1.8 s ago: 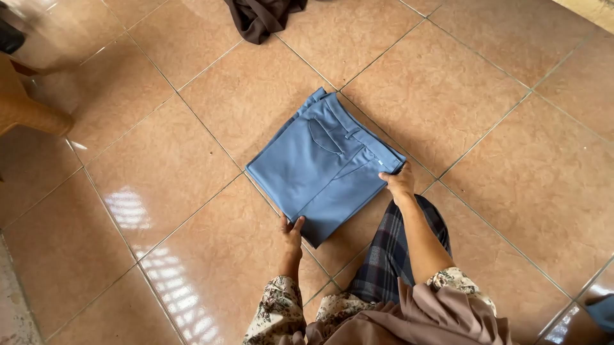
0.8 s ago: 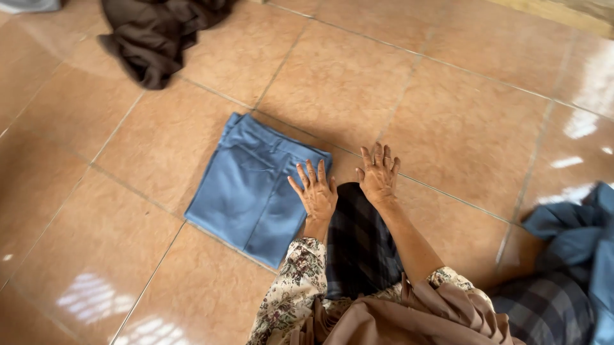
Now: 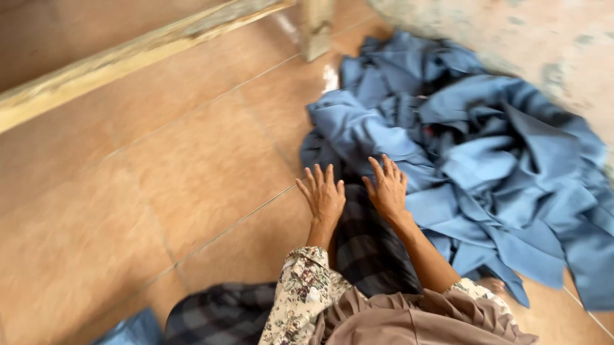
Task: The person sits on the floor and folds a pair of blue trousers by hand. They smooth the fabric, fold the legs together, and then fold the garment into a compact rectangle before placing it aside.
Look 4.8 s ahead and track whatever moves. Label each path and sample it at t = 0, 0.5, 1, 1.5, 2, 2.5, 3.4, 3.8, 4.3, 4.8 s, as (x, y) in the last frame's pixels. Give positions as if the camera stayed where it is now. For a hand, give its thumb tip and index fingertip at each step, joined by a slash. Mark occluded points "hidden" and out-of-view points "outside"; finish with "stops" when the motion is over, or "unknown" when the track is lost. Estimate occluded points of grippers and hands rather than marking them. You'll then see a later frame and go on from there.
blue trousers: hidden (523, 148) (506, 177) (453, 177) (451, 141) (435, 137) (439, 145) (424, 154) (393, 170) (370, 182)
left hand: (341, 184)/(329, 167) (435, 191)/(431, 168) (416, 195)/(415, 195) (403, 151)/(401, 150) (345, 114)/(338, 108) (383, 167)/(378, 170) (340, 161)/(337, 163) (315, 159)/(294, 164) (264, 159)/(240, 168) (222, 154)/(199, 164)
right hand: (365, 180)/(372, 159) (478, 185)/(488, 163) (424, 225)/(420, 207) (506, 142)/(499, 138) (598, 125)/(610, 109) (429, 163)/(419, 135) (362, 184)/(368, 180) (368, 188)/(364, 179) (430, 149)/(429, 155) (350, 214)/(352, 202)

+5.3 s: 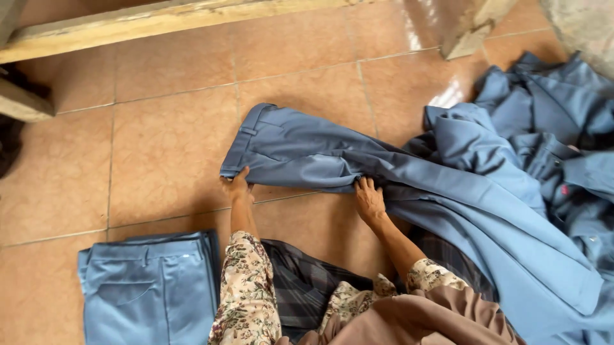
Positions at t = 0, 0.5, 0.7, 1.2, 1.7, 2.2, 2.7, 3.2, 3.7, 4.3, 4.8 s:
blue trousers: (389, 177) (316, 183) (309, 183) (286, 181) (236, 187) (234, 186) (233, 185) (246, 190) (249, 190) (264, 186) (322, 186)
left hand: (249, 164)/(222, 172) (165, 202)/(163, 208) (235, 191)/(252, 207) (201, 172)/(203, 187) (169, 220)/(142, 227) (228, 207)/(223, 190) (212, 207)/(212, 205) (241, 232)/(243, 229) (268, 218)/(271, 208) (298, 210)/(291, 193) (400, 236)/(395, 209)
right hand: (360, 194)/(356, 184) (270, 192)/(269, 191) (265, 196)/(264, 194) (318, 221)/(303, 201) (334, 212)/(328, 197) (361, 165)/(348, 149) (394, 167)/(388, 166) (406, 225)/(399, 225) (392, 199)/(411, 189) (419, 177)/(420, 170) (446, 155)/(461, 159)

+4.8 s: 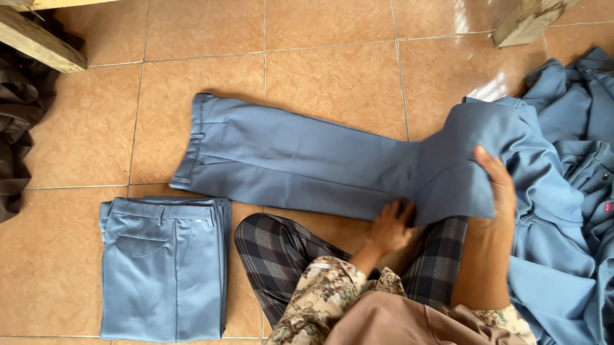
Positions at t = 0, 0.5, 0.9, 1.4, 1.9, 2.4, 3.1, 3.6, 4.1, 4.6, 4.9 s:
blue trousers: (341, 168) (319, 169) (320, 167) (319, 168) (362, 173) (355, 178) (357, 168) (357, 169) (339, 180) (337, 167) (346, 168)
left hand: (414, 229)/(413, 202) (393, 236)/(390, 232) (324, 189)/(320, 175) (319, 203)/(320, 190) (412, 244)/(399, 214) (392, 269)/(396, 250) (314, 188)/(303, 174) (316, 193)/(290, 187) (314, 207)/(295, 192) (370, 150)/(351, 135) (368, 220)/(366, 236)
right hand: (480, 151)/(495, 158) (370, 176)/(380, 163) (429, 194)/(439, 176) (422, 188)/(425, 184) (411, 158)/(419, 145) (368, 205)/(376, 187) (380, 197)/(387, 174) (370, 219)/(379, 186) (379, 225)/(368, 190) (371, 203)/(381, 190) (384, 201)/(401, 182)

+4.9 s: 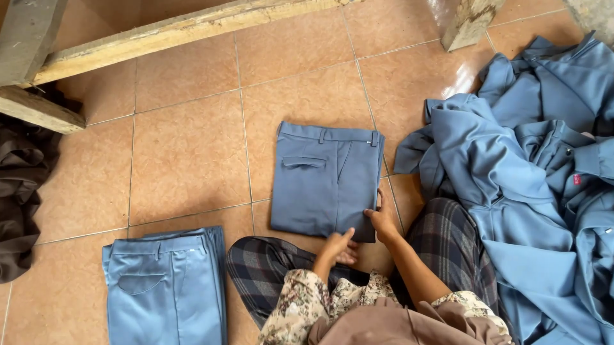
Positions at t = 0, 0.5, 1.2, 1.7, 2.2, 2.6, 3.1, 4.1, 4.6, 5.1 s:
blue trousers: (326, 182) (324, 183) (331, 176) (330, 178) (330, 178) (330, 178) (329, 181) (325, 203) (163, 244) (155, 320)
left hand: (355, 229)/(357, 246) (340, 228)/(333, 236) (348, 229)/(351, 240) (318, 171)/(326, 172) (309, 167)/(291, 157) (304, 178)/(293, 168) (325, 233)/(305, 235) (309, 223)/(300, 220) (139, 301)/(126, 300) outside
right hand: (366, 208)/(380, 188) (368, 163)/(379, 162) (370, 156)/(384, 138) (359, 163)/(368, 148) (361, 164)/(370, 149) (360, 164)/(368, 149) (360, 165)/(370, 150) (373, 171)/(375, 173) (217, 171)/(217, 155) (192, 272)/(208, 243)

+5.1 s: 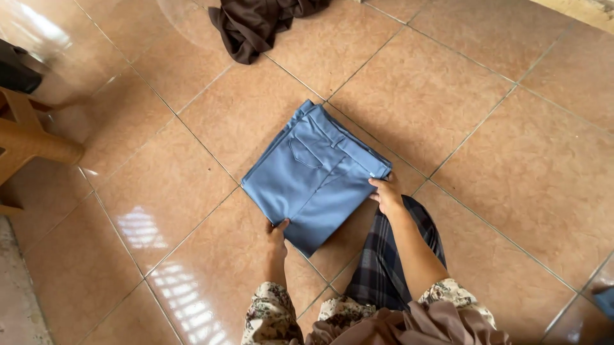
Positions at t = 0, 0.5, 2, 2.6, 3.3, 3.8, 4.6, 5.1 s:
blue trousers: (317, 177) (313, 175) (407, 148) stops
left hand: (290, 217)/(272, 210) (279, 216)/(258, 212) outside outside outside outside outside outside
right hand: (367, 176)/(387, 168) (368, 173)/(390, 154) outside outside outside outside outside outside

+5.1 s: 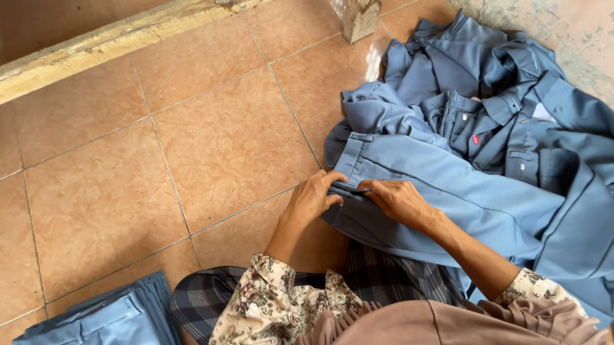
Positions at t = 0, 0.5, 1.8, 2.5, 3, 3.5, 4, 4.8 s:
blue trousers: (446, 201) (445, 203) (358, 202) (263, 121) (243, 189) (242, 192) (175, 214) (142, 212)
left hand: (340, 202)/(345, 182) (337, 182)/(328, 172) (168, 202)/(157, 196) (96, 175)/(87, 167) (144, 254)/(137, 250) (202, 206)/(209, 219) (94, 252)/(92, 263) (61, 255)/(42, 257)
right hand: (368, 191)/(358, 186) (483, 208)/(467, 195) (379, 180)/(380, 179) (329, 63)/(324, 57) (259, 211)/(261, 212) (259, 228)/(251, 216) (277, 228)/(265, 216) (294, 161)/(290, 166)

